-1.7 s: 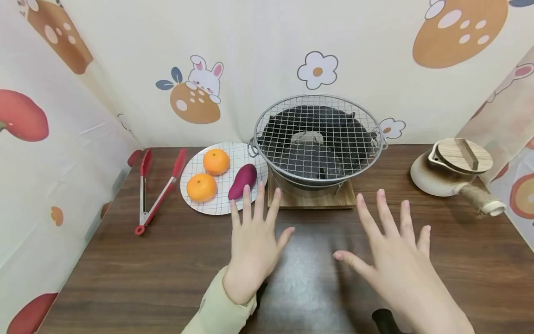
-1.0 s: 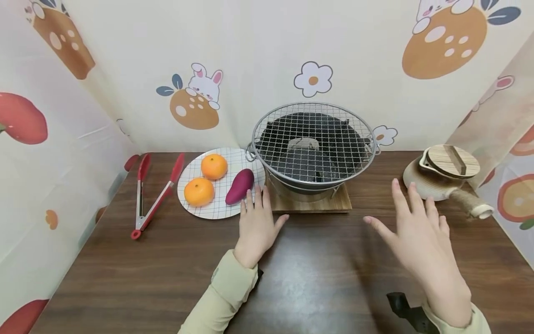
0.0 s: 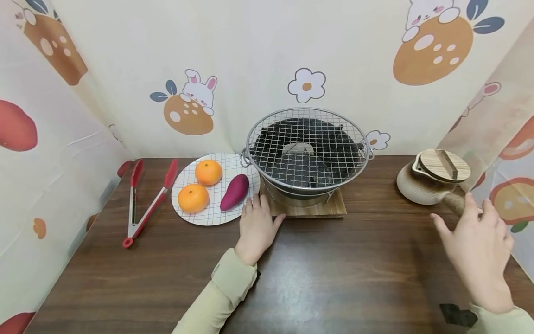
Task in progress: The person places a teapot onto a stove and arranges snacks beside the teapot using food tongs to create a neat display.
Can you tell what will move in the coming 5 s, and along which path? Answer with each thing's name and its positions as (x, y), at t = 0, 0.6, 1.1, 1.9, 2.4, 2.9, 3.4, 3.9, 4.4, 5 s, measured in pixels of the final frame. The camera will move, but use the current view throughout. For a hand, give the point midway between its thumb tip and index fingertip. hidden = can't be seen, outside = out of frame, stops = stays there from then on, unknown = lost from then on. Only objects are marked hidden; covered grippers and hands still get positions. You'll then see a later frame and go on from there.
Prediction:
ceramic teapot with wooden lid: (431, 179) (431, 179) (430, 179) (430, 179) (436, 155) (428, 129) (411, 107) (383, 101) (350, 99) (331, 99)
right hand: (455, 204) (461, 199) (461, 204) (459, 211) (468, 186) (467, 161) (449, 140) (422, 128) (389, 123) (371, 120)

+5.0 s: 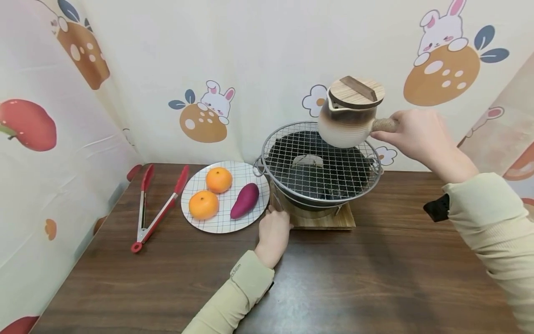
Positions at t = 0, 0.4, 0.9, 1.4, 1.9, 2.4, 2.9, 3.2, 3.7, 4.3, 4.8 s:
ceramic teapot with wooden lid: (349, 114) (341, 116) (336, 119) stops
right hand: (386, 135) (379, 134) (373, 134) (368, 132) (366, 128) (377, 113) (412, 128) (413, 151) (398, 185) (367, 203) (345, 212)

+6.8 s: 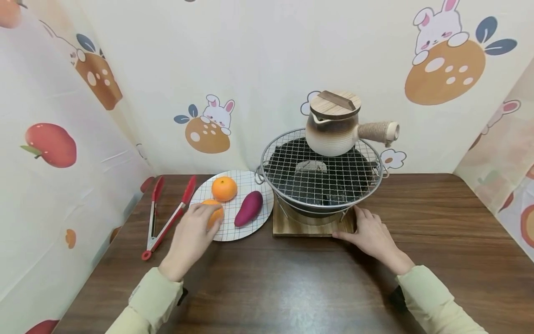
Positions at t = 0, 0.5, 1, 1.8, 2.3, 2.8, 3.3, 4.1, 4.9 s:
red and silver food tongs: (163, 220) (163, 220) (163, 220) (167, 212) (165, 210) (154, 207) (155, 222) (177, 240) (184, 239)
left hand: (219, 215) (183, 213) (168, 212) (160, 214) (161, 220) (146, 215) (148, 230) (167, 246) (175, 247)

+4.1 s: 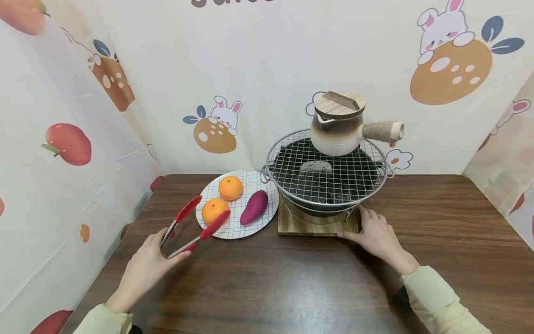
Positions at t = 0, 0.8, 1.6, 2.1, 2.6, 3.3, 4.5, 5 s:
red and silver food tongs: (185, 233) (191, 233) (192, 204) (208, 180) (238, 160) (258, 156) (256, 155) (240, 153)
orange mandarin: (215, 212) (215, 212) (219, 182) (239, 156) (270, 140) (290, 143) stops
left hand: (175, 241) (183, 243) (184, 215) (201, 190) (232, 168) (251, 162) (248, 160) (232, 161)

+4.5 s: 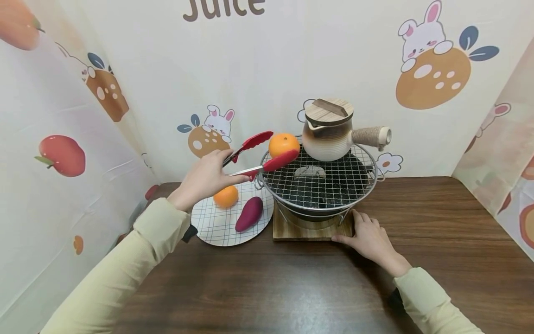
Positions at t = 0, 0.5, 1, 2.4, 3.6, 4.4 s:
red and silver food tongs: (249, 161) (233, 160) (214, 178) (213, 223) (220, 230) (216, 219)
purple sweet potato: (249, 213) (249, 213) (249, 213) (249, 213) (249, 213) (239, 196)
left hand: (241, 166) (225, 168) (206, 187) (203, 232) (213, 239) (205, 227)

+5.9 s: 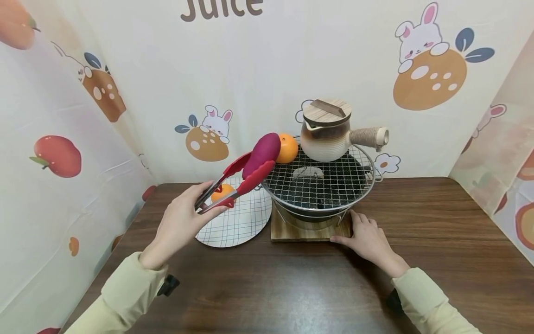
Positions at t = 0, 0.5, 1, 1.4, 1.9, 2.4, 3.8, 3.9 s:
red and silver food tongs: (229, 186) (242, 188) (247, 189) (247, 189) (243, 188) (224, 183) (202, 201) (203, 202)
purple sweet potato: (262, 156) (277, 163) (284, 167) stops
left hand: (219, 196) (230, 199) (236, 199) (235, 199) (231, 198) (214, 192) (196, 209) (196, 210)

